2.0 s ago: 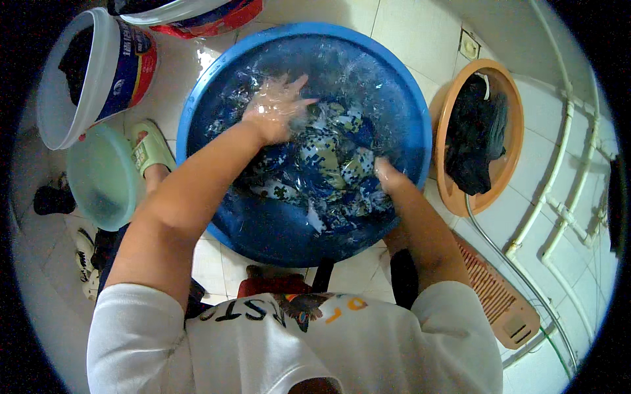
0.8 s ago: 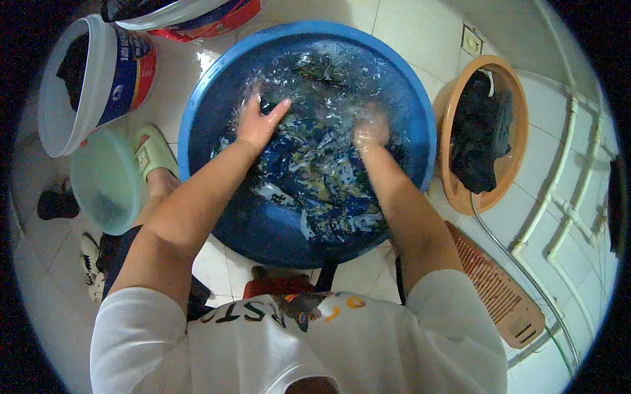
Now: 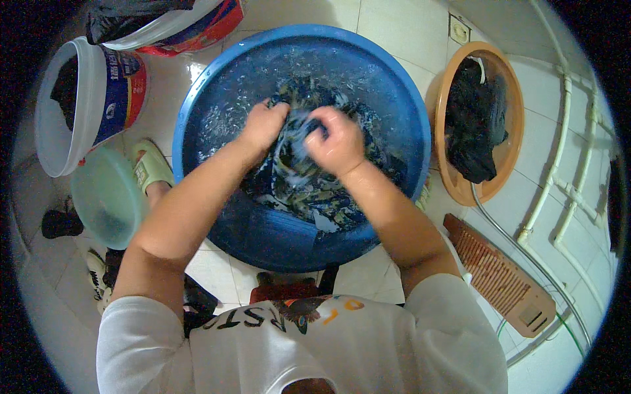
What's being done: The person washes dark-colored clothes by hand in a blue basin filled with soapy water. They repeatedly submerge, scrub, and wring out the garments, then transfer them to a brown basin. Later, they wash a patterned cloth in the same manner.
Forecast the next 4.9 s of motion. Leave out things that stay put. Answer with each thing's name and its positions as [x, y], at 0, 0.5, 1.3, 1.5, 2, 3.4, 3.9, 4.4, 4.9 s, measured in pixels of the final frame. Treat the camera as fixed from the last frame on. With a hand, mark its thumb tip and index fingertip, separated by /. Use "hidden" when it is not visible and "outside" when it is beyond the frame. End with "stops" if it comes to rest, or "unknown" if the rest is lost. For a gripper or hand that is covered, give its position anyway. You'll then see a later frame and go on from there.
blue camouflage garment: [311, 158] [306, 152] [316, 160] [317, 161] [321, 152] [298, 149] [311, 161] [298, 157] [288, 136]
left hand: [289, 103]/[285, 106] [299, 156]/[301, 116] [315, 123]/[312, 115] [305, 201]/[307, 172] [306, 148]/[303, 127] [262, 127]/[259, 119] [308, 117]/[308, 97] [300, 171]/[295, 147] [278, 101]/[271, 100]
right hand: [318, 129]/[318, 115] [317, 139]/[323, 103] [344, 129]/[334, 141] [319, 209]/[334, 191] [307, 160]/[317, 135] [308, 100]/[333, 79] [284, 220]/[284, 186] [308, 175]/[314, 144] [320, 86]/[322, 80]

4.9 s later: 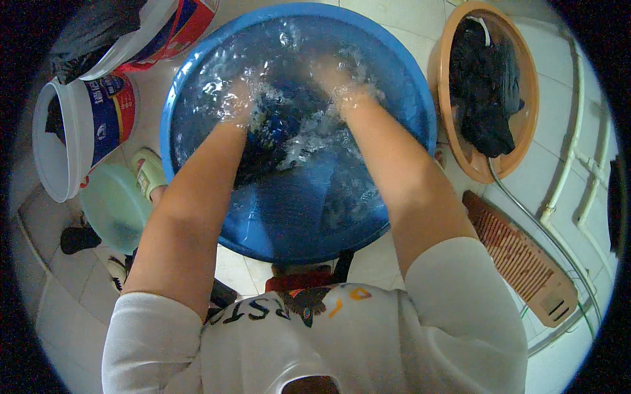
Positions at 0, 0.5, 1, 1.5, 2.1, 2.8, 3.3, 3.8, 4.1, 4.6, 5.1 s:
blue camouflage garment: [284, 123] [295, 110] [291, 235] [267, 343] outside [340, 282] [355, 270] [373, 375] [382, 337] [389, 333] [331, 341]
left hand: [269, 89]/[263, 89] [257, 132]/[254, 116] [295, 219]/[295, 191] outside unknown
right hand: [310, 67]/[312, 61] [345, 106]/[356, 94] [339, 253]/[318, 231] [273, 293]/[313, 230] [553, 187]/[560, 160] [533, 219]/[544, 171] [534, 222]/[554, 171] [377, 393]/[397, 352] outside outside [327, 330]/[332, 299]

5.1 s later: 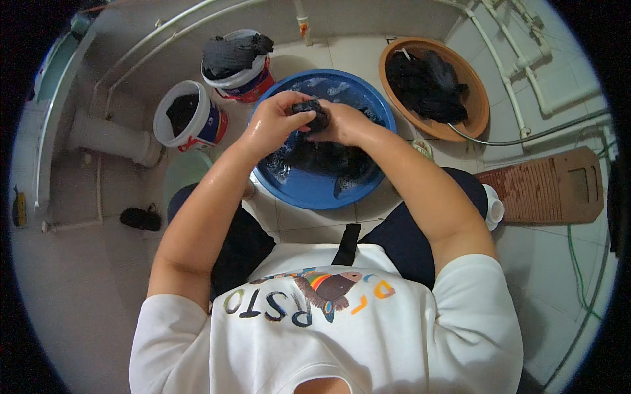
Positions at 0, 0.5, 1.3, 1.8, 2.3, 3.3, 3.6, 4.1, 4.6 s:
blue camouflage garment: [317, 143] [337, 73] [329, 113] [341, 120] [342, 117] [337, 23] [312, 72] [318, 105] [326, 112]
left hand: [310, 113]/[310, 101] [238, 71]/[242, 64] [262, 81]/[265, 80] [271, 86]/[275, 85] [268, 85]/[271, 85] [249, 81]/[254, 80] [245, 80]/[248, 80] [230, 82]/[237, 80] [227, 99]/[234, 98]
right hand: [315, 138]/[312, 104] outside [364, 107]/[363, 91] [358, 160]/[349, 141] [363, 150]/[359, 138] outside [322, 36]/[330, 37] [309, 141]/[297, 122] [287, 134]/[287, 132]

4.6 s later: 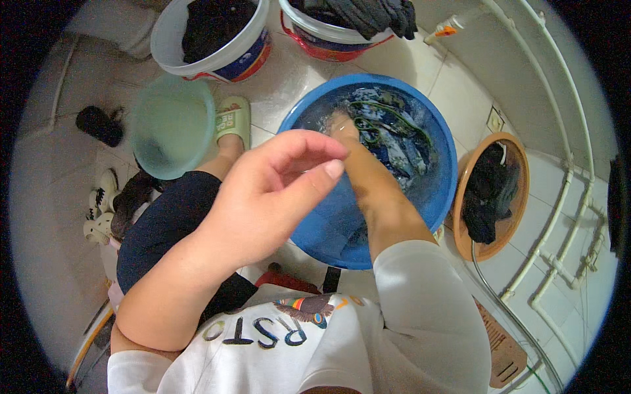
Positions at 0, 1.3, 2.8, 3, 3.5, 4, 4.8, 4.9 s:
blue camouflage garment: [386, 133] hidden [434, 371] [435, 375] outside [354, 346] outside outside
left hand: [334, 169]/[340, 153] [369, 205]/[378, 113] [413, 220]/[439, 230] [389, 160]/[412, 171] [394, 160]/[400, 157] [374, 157]/[376, 140] [240, 38]/[284, 36] [243, 44]/[287, 43]

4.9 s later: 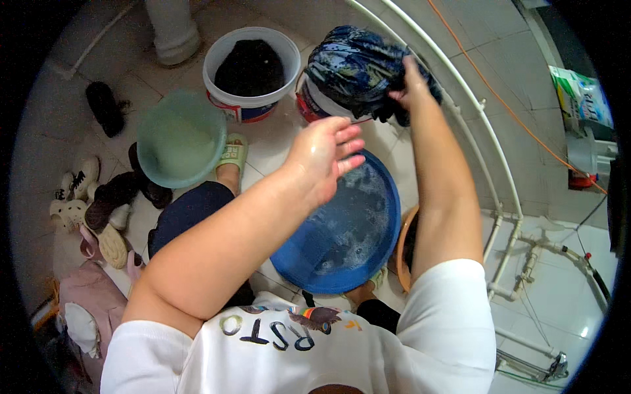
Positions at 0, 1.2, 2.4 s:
blue camouflage garment: [363, 69] [371, 139] [371, 139]
large blue plastic basin: [336, 223] [336, 223] [374, 200]
left hand: [343, 117]/[351, 122] [347, 131]/[354, 136] [357, 134]/[362, 140]
right hand: [407, 56]/[406, 69] [293, 266]/[292, 239] [398, 233]/[388, 222]

